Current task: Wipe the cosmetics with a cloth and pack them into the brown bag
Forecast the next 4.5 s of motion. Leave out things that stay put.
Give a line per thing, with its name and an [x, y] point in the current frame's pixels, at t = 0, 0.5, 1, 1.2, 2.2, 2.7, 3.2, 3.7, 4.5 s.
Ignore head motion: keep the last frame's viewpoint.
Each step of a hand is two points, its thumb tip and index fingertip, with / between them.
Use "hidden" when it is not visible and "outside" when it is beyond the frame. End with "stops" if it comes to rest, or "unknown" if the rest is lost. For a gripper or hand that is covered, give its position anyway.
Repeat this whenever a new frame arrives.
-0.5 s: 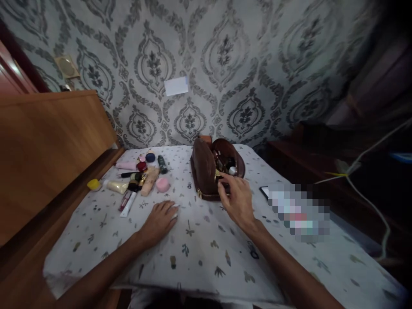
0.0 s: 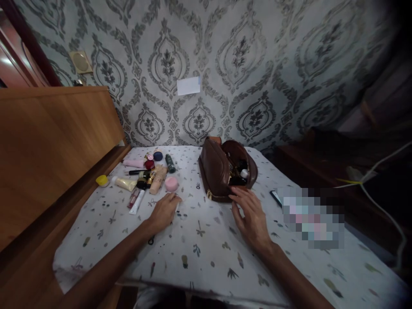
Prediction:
white wiping cloth: hidden hidden hidden [172, 197] hidden hidden hidden hidden [191, 206]
small amber bottle with gold cap: [152, 177] [152, 177] [152, 177] [152, 177] [152, 177] [152, 179] [151, 185] [177, 188] hidden
left hand: [173, 205]/[182, 204] [177, 202]/[182, 203] [174, 201]/[178, 200] [168, 197]/[172, 197] [149, 186]/[152, 183] [152, 187]/[153, 184] [151, 183]/[152, 182] [177, 198]/[180, 194] [188, 193]/[191, 186]
right hand: [232, 202]/[226, 195] [224, 196]/[218, 190] [177, 196]/[173, 194] [176, 199]/[173, 197] [178, 202]/[173, 202] [179, 204]/[174, 202] [180, 205]/[173, 202] [185, 189]/[177, 189] [185, 193]/[182, 192]

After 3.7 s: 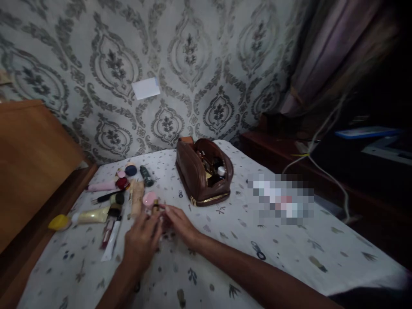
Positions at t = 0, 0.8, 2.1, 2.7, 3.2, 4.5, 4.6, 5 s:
white wiping cloth: hidden [174, 226] [156, 219] [168, 229] [177, 240] [162, 213] [164, 210] [164, 238]
small amber bottle with gold cap: [156, 208] hidden [165, 238] [162, 216] [166, 218] [166, 226] [168, 218] [170, 212]
left hand: [156, 223]/[160, 215] [169, 212]/[171, 201] [150, 204]/[157, 204] [165, 216]/[164, 204] [170, 221]/[167, 207] [161, 210]/[164, 212] [171, 220]/[168, 213] [172, 220]/[171, 219]
right hand: [163, 209]/[156, 209] [165, 215]/[163, 211] [156, 238]/[152, 221] [168, 228]/[158, 216] [163, 217]/[161, 220] [166, 212]/[171, 211] [171, 206]/[175, 206] [172, 204]/[172, 201]

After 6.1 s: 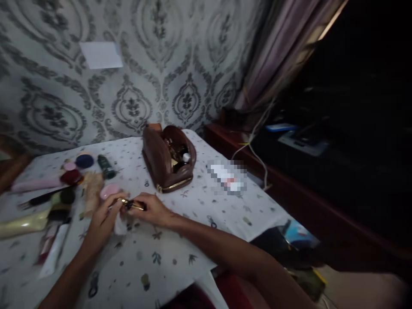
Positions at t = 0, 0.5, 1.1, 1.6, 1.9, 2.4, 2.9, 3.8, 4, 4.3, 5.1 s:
white wiping cloth: [120, 224] [120, 221] [117, 224] [117, 224] [115, 226] [112, 230] [110, 230] [117, 225] [123, 222] [142, 199] hidden
small amber bottle with gold cap: [133, 205] [137, 204] [137, 204] [136, 202] [136, 202] [136, 202] [137, 202] [136, 204] [136, 198] [157, 178] [183, 152]
brown leather cosmetic bag: [169, 158] [169, 158] [169, 158] [169, 158] [169, 158] [169, 158] [169, 158] [169, 158] [169, 158] [169, 158] [178, 153]
left hand: [124, 200]/[128, 197] [123, 195]/[123, 209] [123, 195]/[119, 208] [127, 199]/[124, 203] [128, 200]/[125, 202] [128, 206]/[128, 201] [127, 203]/[126, 196] [127, 199]/[126, 205] [130, 194]/[131, 196] [148, 171]/[148, 173] [185, 151]/[183, 153]
right hand: [128, 213]/[134, 212] [131, 213]/[132, 207] [133, 211]/[131, 205] [134, 209]/[132, 205] [135, 209]/[134, 206] [134, 209]/[132, 206] [135, 208]/[132, 205] [132, 213]/[132, 204] [147, 206]/[144, 194] [171, 193]/[168, 176] [190, 179]/[186, 174]

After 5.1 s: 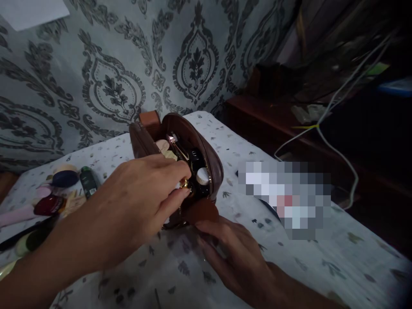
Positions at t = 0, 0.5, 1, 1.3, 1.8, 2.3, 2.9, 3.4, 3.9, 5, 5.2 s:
small amber bottle with gold cap: [185, 183] [191, 183] [193, 182] [189, 180] [192, 183] hidden hidden [189, 183] hidden hidden hidden
brown leather cosmetic bag: [179, 167] [179, 169] [179, 169] [179, 169] [180, 171] [180, 170] [180, 171] [180, 173] [177, 183] [165, 173] [167, 175]
left hand: [188, 185]/[186, 183] [191, 186]/[185, 188] [189, 182]/[183, 185] [185, 185]/[179, 185] [187, 181]/[188, 179] [190, 183]/[182, 182] [188, 184]/[184, 180] [184, 189]/[183, 177] [175, 199]/[176, 199] [180, 235]/[193, 211] [189, 235]/[199, 214]
right hand: [204, 237]/[195, 229] [206, 240]/[197, 230] [206, 241]/[196, 231] [208, 242]/[196, 231] [209, 240]/[197, 229] [211, 242]/[199, 233] [209, 245]/[198, 235] [209, 243]/[197, 234] [221, 226]/[201, 207] [181, 187]/[183, 185] [184, 182]/[182, 180]

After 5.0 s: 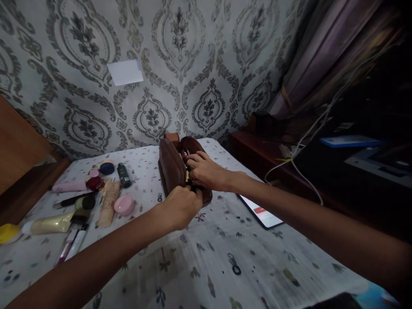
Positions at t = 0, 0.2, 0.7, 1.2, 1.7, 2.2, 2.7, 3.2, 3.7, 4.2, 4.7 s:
slim gold cosmetic bottle: hidden hidden [82, 176] [82, 176] [82, 176] [82, 176] [82, 176] [84, 171] [86, 167] [88, 163] [137, 219]
left hand: [187, 208]/[197, 197] [194, 204]/[201, 195] [126, 233]/[136, 221] [65, 243]/[70, 239] [73, 225]/[80, 212] [90, 218]/[99, 214] [93, 207]/[103, 201] [93, 175]/[89, 172] [95, 170]/[90, 169] [90, 168]/[88, 170] [134, 233]/[135, 222]
right hand: [192, 180]/[193, 180] [194, 179]/[193, 178] [190, 179]/[191, 178] [154, 240]/[149, 239] [117, 270]/[111, 274] [122, 266]/[115, 273] [122, 266]/[115, 272] [122, 267]/[113, 273] [124, 266]/[116, 273] [123, 263]/[116, 267] [131, 230]/[130, 226]

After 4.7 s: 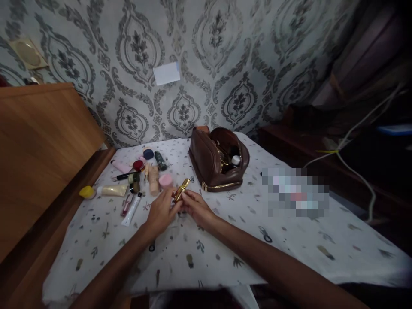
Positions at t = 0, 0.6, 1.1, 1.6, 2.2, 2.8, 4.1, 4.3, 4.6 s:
white wiping cloth: hidden [169, 221] [167, 217] [168, 219] [163, 213] [159, 217] stops
slim gold cosmetic bottle: [182, 189] [179, 194] [169, 202] [168, 205] [171, 199] [173, 201] stops
left hand: [178, 200]/[178, 193] [172, 209]/[171, 213] [161, 191]/[168, 195] [168, 194]/[166, 188] [164, 196]/[167, 194] [162, 194]/[161, 206] [166, 196]/[166, 190] [165, 195]/[163, 204] [167, 200]/[168, 197]
right hand: [180, 194]/[176, 194] [178, 197]/[179, 198] [168, 216]/[171, 211] [168, 213]/[170, 217] [175, 200]/[174, 201] [173, 206]/[175, 202] [175, 202]/[177, 197] [174, 203]/[176, 200] [179, 194]/[178, 202]

